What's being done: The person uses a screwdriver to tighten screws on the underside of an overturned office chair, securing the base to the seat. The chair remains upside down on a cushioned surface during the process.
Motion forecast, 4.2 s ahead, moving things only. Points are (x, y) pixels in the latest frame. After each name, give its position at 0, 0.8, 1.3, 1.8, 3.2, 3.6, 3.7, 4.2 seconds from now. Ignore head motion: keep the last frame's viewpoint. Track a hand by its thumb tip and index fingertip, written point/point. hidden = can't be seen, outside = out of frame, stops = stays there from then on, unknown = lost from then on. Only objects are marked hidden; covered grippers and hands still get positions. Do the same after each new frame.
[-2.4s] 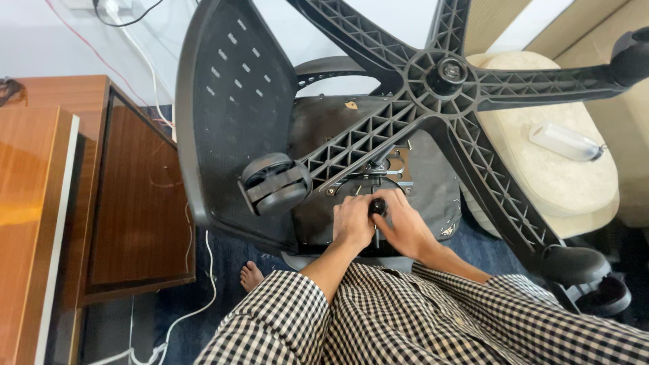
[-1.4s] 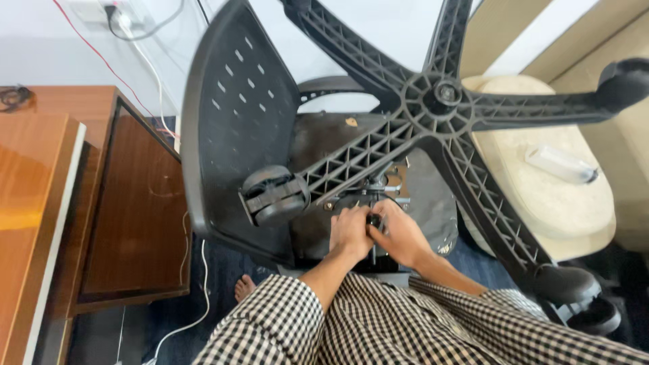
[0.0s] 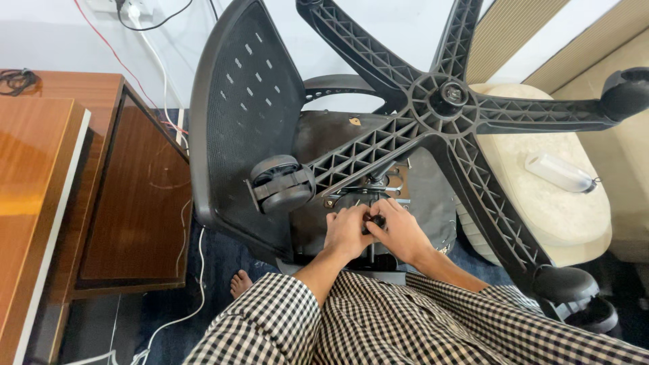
left hand: (376, 238)/(370, 217) (371, 227)/(368, 201) (377, 236)/(373, 210) (376, 238)/(372, 216) (371, 237)/(368, 218) stops

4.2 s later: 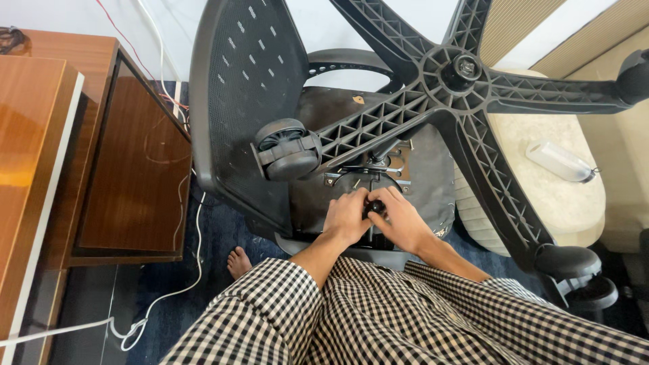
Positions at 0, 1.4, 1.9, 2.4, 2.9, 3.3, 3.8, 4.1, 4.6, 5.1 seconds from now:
black-handled screwdriver: (374, 207) (373, 189) (374, 190) (377, 194) (376, 196) (377, 203) (390, 210) (400, 207) (427, 212) (425, 220)
left hand: (370, 220)/(367, 203) (373, 202)/(373, 172) (373, 200)/(373, 160) (377, 211)/(373, 194) (371, 210)/(374, 188) (368, 217)/(372, 180) (347, 245)/(349, 233) (352, 273)/(351, 247) (342, 274)/(347, 240) (386, 250)/(384, 225)
right hand: (371, 217)/(371, 199) (375, 198)/(377, 181) (376, 196)/(374, 179) (371, 202)/(388, 192) (371, 202)/(379, 188) (372, 210)/(382, 199) (395, 211)/(399, 198) (413, 203)/(419, 195) (439, 209)/(443, 199) (434, 215)/(437, 205)

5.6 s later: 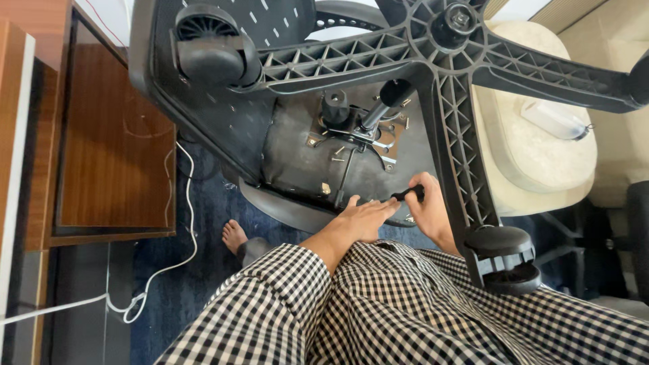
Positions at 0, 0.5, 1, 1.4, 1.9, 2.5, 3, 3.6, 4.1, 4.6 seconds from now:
black wheeled office chair: (355, 99) (362, 98) (372, 90) stops
left hand: (372, 231)/(398, 202) (378, 236)/(404, 201) (391, 231)/(411, 199) (414, 234)/(410, 212) (418, 233)/(411, 215) (428, 214)/(428, 212) (399, 191)/(394, 182) (405, 186)/(398, 178) (416, 177)/(402, 165) (421, 174)/(410, 165)
right hand: (411, 193)/(414, 186) (415, 192)/(418, 186) (424, 193)/(427, 183) (439, 198)/(440, 183) (436, 202)/(436, 180) (437, 196)/(437, 177) (419, 187)/(412, 182) (416, 179)/(411, 168) (419, 166)/(414, 151) (413, 165)/(405, 149)

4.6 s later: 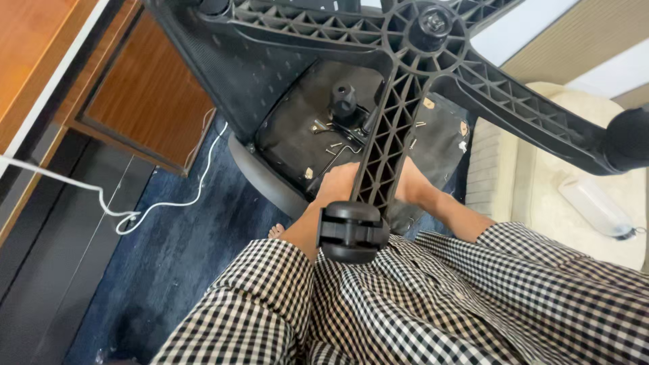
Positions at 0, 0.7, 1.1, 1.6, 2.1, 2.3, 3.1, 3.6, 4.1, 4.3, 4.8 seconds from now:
right hand: (373, 179)/(372, 162) (373, 180)/(373, 168) (390, 168)/(393, 149) (362, 154)/(363, 140) (361, 182)/(370, 166) (358, 177)/(357, 157) (358, 179)/(356, 159) (367, 183)/(363, 170) (363, 184)/(358, 166) (359, 185)/(368, 171) (360, 181)/(367, 168)

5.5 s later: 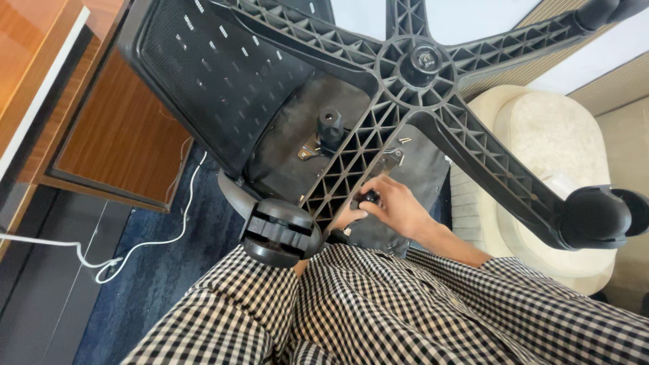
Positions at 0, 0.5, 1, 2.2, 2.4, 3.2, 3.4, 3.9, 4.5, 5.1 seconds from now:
black-handled screwdriver: (366, 199) (365, 195) (368, 199) (371, 195) (369, 195) (364, 196) (366, 195) (371, 200) (369, 202) (368, 179)
left hand: (372, 214)/(370, 189) (372, 212)/(369, 186) (370, 215)/(370, 197) (377, 211)/(370, 185) (376, 211)/(371, 189) (371, 211)/(366, 196) (369, 208)/(364, 184) (373, 216)/(369, 196) (372, 220)/(367, 198) (371, 194)/(366, 170)
right hand: (363, 206)/(366, 192) (365, 202)/(369, 186) (364, 206)/(375, 192) (369, 201)/(368, 186) (366, 201)/(375, 186) (364, 205)/(364, 191) (369, 202)/(363, 183) (366, 211)/(372, 193) (362, 213)/(377, 196) (373, 186)/(366, 169)

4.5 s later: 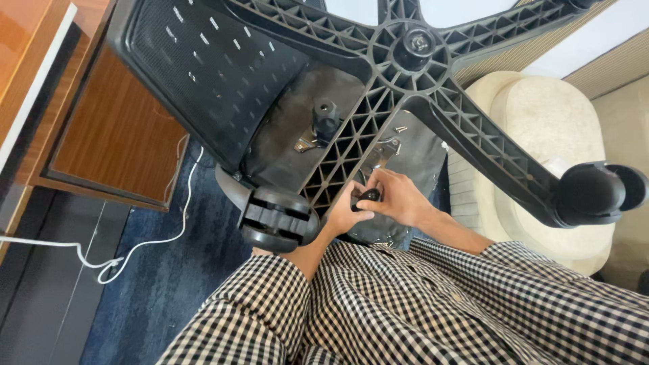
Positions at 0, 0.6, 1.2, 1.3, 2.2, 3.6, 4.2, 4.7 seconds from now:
black-handled screwdriver: (366, 197) (364, 173) (366, 173) (364, 180) (361, 203) stops
left hand: (370, 215)/(364, 193) (368, 189)/(363, 165) (372, 186)/(367, 165) (368, 191)/(364, 170) (367, 213)/(366, 191) (369, 211)/(361, 190) (368, 220)/(362, 195) (370, 213)/(364, 193)
right hand: (359, 208)/(373, 190) (369, 181)/(361, 163) (361, 184)/(367, 162) (363, 192)/(362, 170) (358, 216)/(361, 194) (363, 210)/(358, 190) (361, 207)/(372, 189) (360, 210)/(373, 192)

